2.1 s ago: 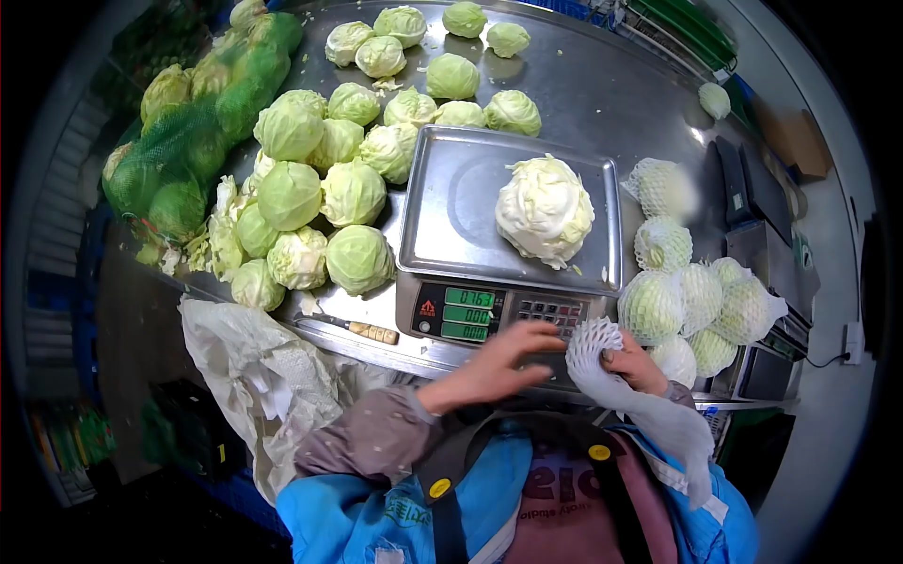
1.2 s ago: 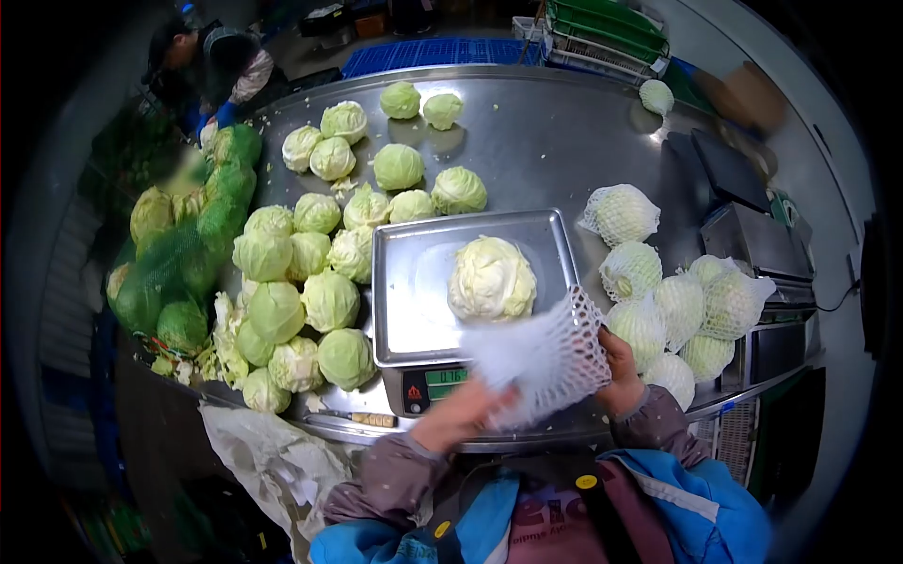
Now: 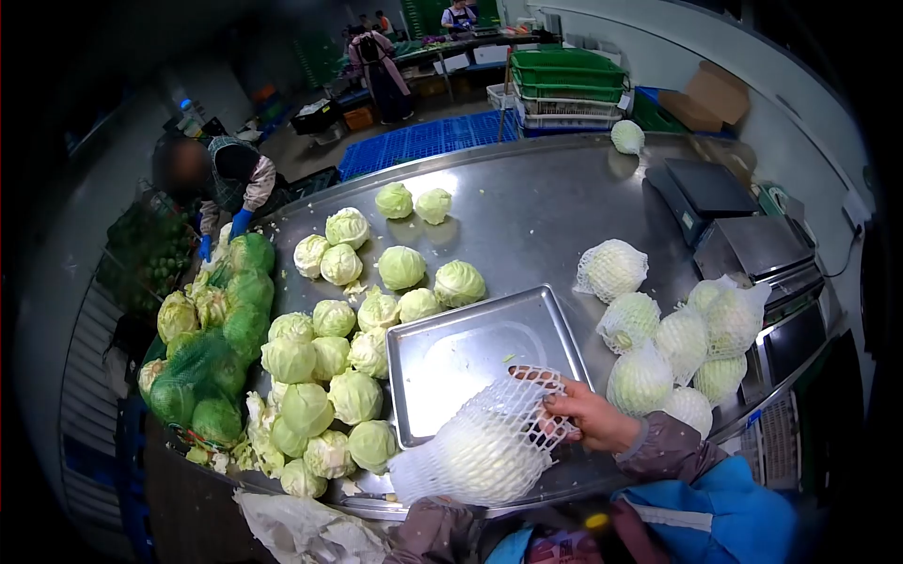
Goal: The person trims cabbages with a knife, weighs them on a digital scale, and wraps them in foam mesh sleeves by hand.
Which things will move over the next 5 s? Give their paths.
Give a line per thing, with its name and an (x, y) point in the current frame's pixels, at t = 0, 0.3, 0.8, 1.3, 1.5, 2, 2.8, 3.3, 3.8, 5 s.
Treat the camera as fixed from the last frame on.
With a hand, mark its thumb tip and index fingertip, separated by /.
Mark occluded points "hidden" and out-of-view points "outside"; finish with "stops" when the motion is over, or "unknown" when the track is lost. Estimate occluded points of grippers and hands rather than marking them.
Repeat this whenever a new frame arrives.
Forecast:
pale trimmed cabbage: (487, 457) (460, 454) (539, 399) (669, 312) (681, 277) (664, 288) stops
white foam mesh sleeve: (480, 444) (484, 454) (541, 398) (669, 317) (681, 280) (665, 288) stops
pale green cabbage: (312, 255) (312, 255) (312, 255) (312, 255) (312, 255) (312, 255) (314, 253) (311, 260) (303, 234) (480, 390)
left hand: (472, 427)/(498, 408) (477, 438)/(501, 418) (486, 406)/(512, 379) (662, 312)/(639, 282) (674, 277)/(651, 266) (634, 281)/(630, 267) (308, 238)/(279, 250) (303, 249)/(290, 261) (277, 244)/(296, 230) (448, 410)/(436, 376)
right hand: (540, 400)/(522, 383) (577, 438)/(547, 417) (643, 405)/(614, 358) (709, 281)/(676, 282) (707, 250)/(691, 241) (683, 279)/(685, 264) (614, 343)/(615, 332) (605, 350)/(605, 341) (601, 334)/(597, 327) (489, 385)/(492, 352)

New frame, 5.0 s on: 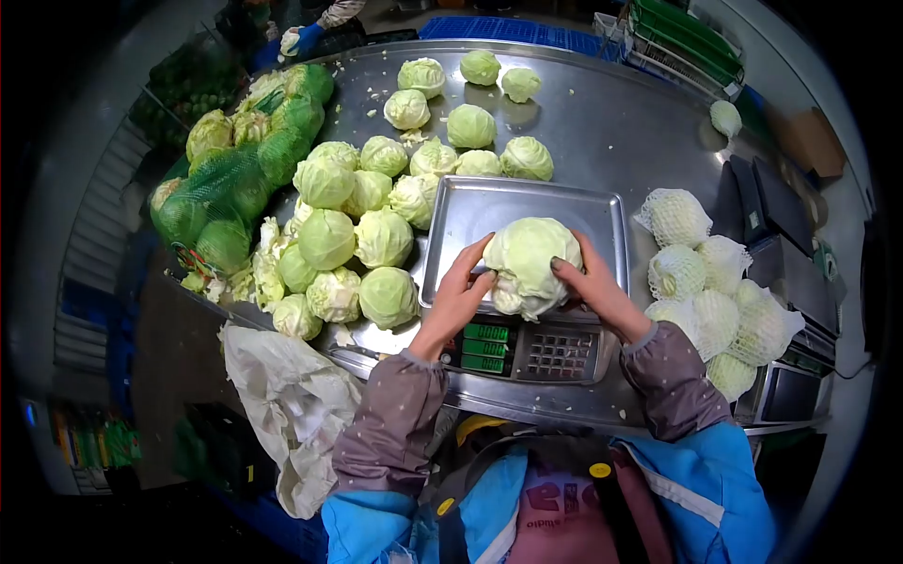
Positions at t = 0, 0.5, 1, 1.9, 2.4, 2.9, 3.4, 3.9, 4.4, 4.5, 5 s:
pale green cabbage: (532, 265) (535, 263) (535, 263) (535, 263) (535, 263) (530, 299) (428, 407) (420, 440) (410, 447) (406, 447) (387, 447)
curved knife with wooden handle: (394, 358) (394, 358) (394, 358) (447, 357) (614, 321) (553, 367) (489, 407) (452, 386) (432, 445) (426, 444) (389, 433)
left hand: (494, 274)/(492, 233) (407, 275)/(404, 256) (382, 297)/(384, 284) (497, 408)/(504, 393) (471, 256)/(465, 254) (430, 324)/(417, 272) (377, 425)/(404, 381) (392, 456)/(403, 403) (393, 470)/(391, 413) (389, 470)/(387, 414) (378, 479)/(368, 417)
right hand: (554, 258)/(558, 231) (614, 263)/(612, 243) (621, 284)/(612, 272) (511, 360)/(485, 383) (600, 279)/(593, 276) (596, 261)/(550, 248) (466, 394)/(453, 362) (469, 426)/(453, 392) (462, 417)/(444, 409) (454, 414)/(439, 405) (411, 398)/(397, 389)

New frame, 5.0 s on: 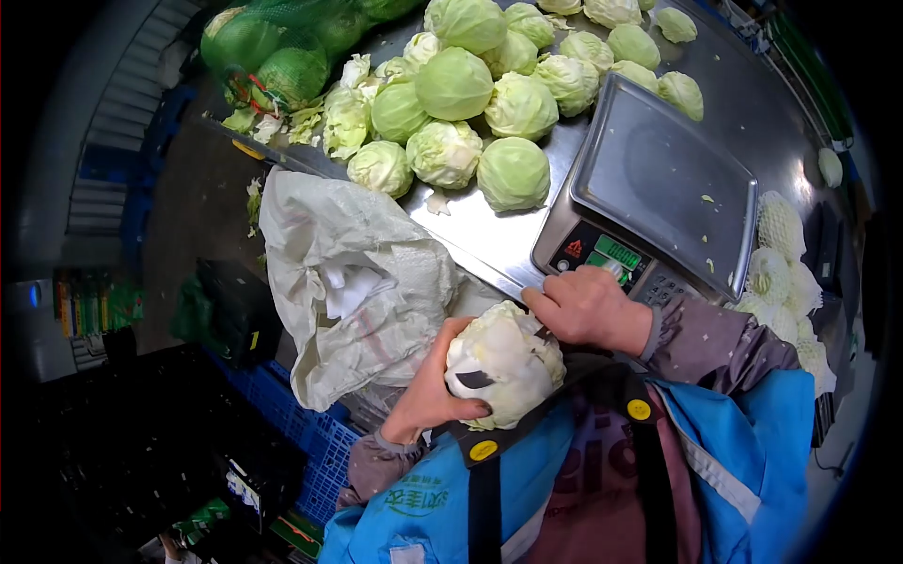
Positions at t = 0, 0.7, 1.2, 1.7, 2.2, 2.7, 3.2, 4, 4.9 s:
pale green cabbage: (504, 365) (479, 370) (473, 363) (471, 335) (478, 363) (507, 367) (484, 346) (470, 348) (478, 292)
curved knife with wooden handle: (519, 348) (504, 233) (506, 282) (537, 278) (496, 349) (480, 270) (508, 185) (513, 275) (491, 287)
left hand: (490, 408)/(482, 319) (462, 425)/(456, 336) (462, 411)/(438, 309) (430, 376)/(408, 295) (446, 387)/(445, 307) (489, 409)/(471, 311) (456, 396)/(446, 288) (441, 387)/(438, 292) (504, 320)/(436, 273)
right hand: (548, 308)/(537, 292) (545, 197)/(529, 178) (514, 311)/(500, 274) (529, 335)/(525, 305) (556, 349)/(516, 335) (519, 301)/(495, 255) (509, 234)/(528, 206) (512, 291)/(516, 295) (532, 308)/(493, 278)

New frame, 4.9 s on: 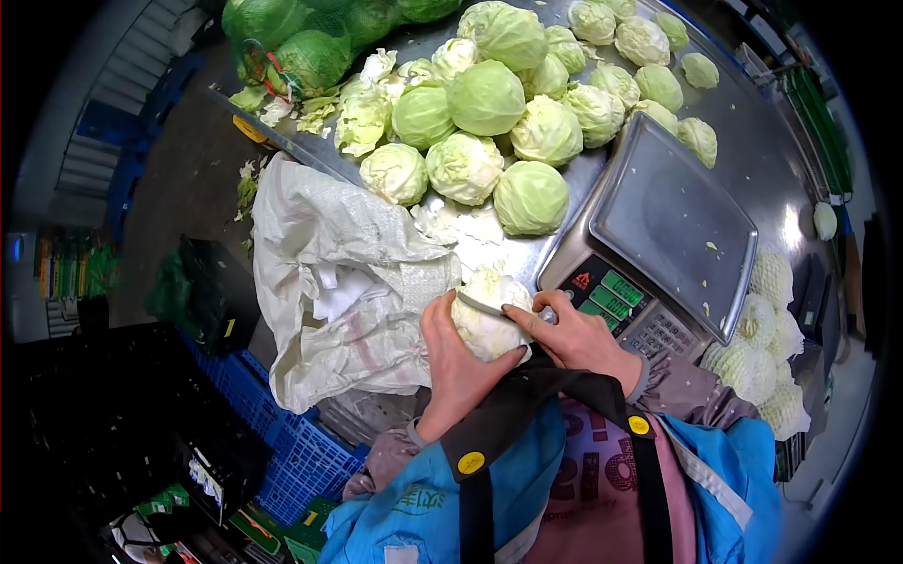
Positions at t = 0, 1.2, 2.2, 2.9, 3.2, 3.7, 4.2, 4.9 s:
pale green cabbage: (491, 316) (469, 310) (419, 301) (453, 319) (426, 295) (438, 296) (465, 304) (465, 317)
curved knife with wooden handle: (508, 313) (464, 296) (547, 187) (510, 233) (595, 231) (480, 287) (510, 348) (508, 271)
large cabbage leaf: hidden hidden hidden hidden (513, 334) (509, 287) (506, 248) (506, 248)
left hand: (512, 346)/(451, 292) (488, 331)/(428, 297) (359, 329)/(399, 288) (385, 327)/(428, 281) (371, 306)/(407, 268) (380, 307)/(435, 278) (411, 351)/(450, 288) (403, 324)/(465, 300)
right hand: (544, 337)/(511, 304) (516, 312)/(482, 287) (547, 228)/(551, 189) (513, 301)/(508, 266) (579, 329)/(560, 304) (504, 323)/(482, 251) (531, 309)/(503, 271) (533, 326)/(504, 260)

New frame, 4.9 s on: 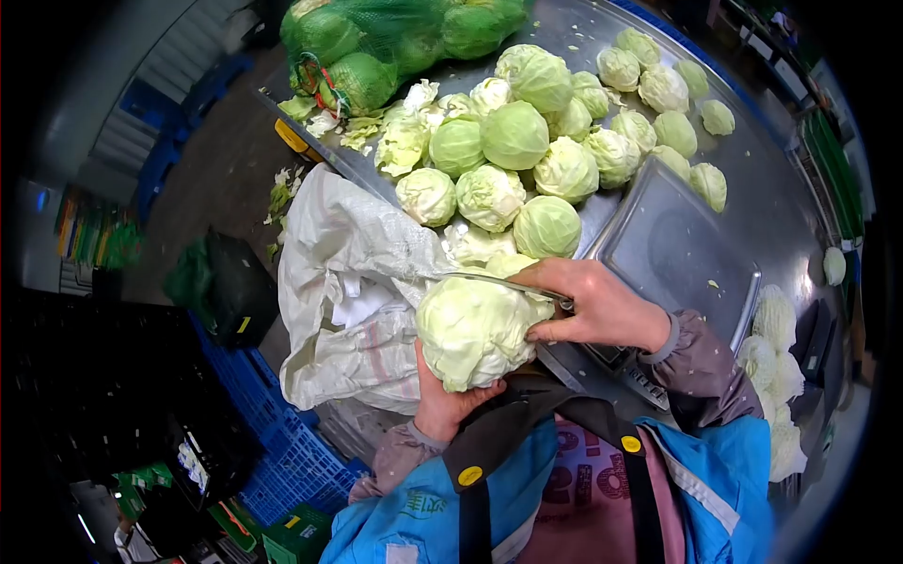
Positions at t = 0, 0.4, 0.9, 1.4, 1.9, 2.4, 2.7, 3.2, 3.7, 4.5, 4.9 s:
pale green cabbage: (477, 330) (512, 345) (596, 323) (700, 282) (699, 277) (683, 261) (683, 261) (683, 261) (683, 261) (683, 261) (661, 257)
curved knife with wooden handle: (519, 286) (582, 289) (692, 287) (737, 302) (746, 295) (646, 362) (583, 384) stops
white foam mesh sleeve: hidden hidden hidden hidden hidden hidden hidden (531, 321) (659, 376) (630, 352) (673, 250)
left hand: (420, 328)/(478, 313) (475, 337)/(500, 304) (578, 276)/(604, 279) (709, 232)/(709, 260) (660, 251)/(659, 233) (369, 300)/(359, 281) (357, 291)/(344, 276) (560, 332)/(566, 245) (748, 327)/(741, 264) (629, 340)/(636, 341) (651, 206)/(643, 201)
right hand: (536, 331)/(516, 271) (585, 293)/(577, 269) (695, 330)/(690, 311) (741, 295)/(737, 286) (734, 284)/(735, 281) (630, 351)/(633, 330) (597, 389)/(601, 370) (656, 375)/(680, 326) (734, 349)/(741, 331) (731, 343)/(709, 327) (726, 266)/(707, 257)

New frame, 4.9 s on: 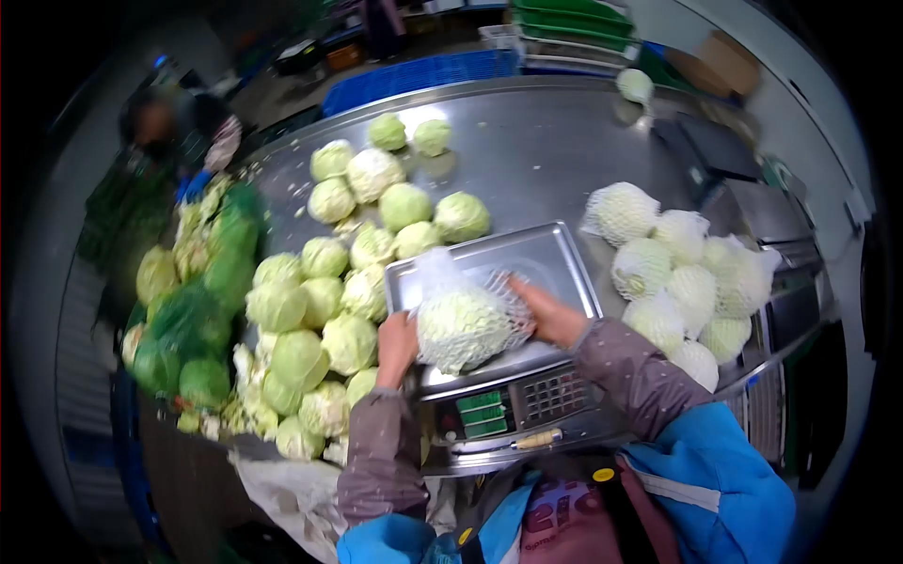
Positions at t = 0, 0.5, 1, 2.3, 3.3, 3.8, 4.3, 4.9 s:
pale green cabbage: (463, 326) (461, 405) (621, 308) (684, 241) stops
curved knife with wooden handle: (512, 443) (512, 443) hidden hidden (511, 444) (515, 444) (461, 434) (471, 451)
white foam mesh sleeve: (466, 310) (458, 383) (621, 308) (684, 241) stops
whitish cabbage: (374, 173) (374, 173) (374, 173) (376, 176) (405, 432) (372, 491) (377, 479) (387, 477)
left hand: (410, 314)/(406, 312) (450, 373)/(465, 358) (586, 299)/(607, 284) (368, 162)/(346, 171) (359, 453)/(387, 423) (334, 509)/(342, 488) (360, 488)/(329, 472) (400, 501)/(336, 486)
right hand: (508, 278)/(490, 288) (535, 310)/(507, 310) (685, 299)/(674, 275) (699, 236)/(705, 218) (523, 455)/(504, 437) (509, 464)/(509, 449) (419, 468)/(413, 453) (393, 458)/(391, 444)

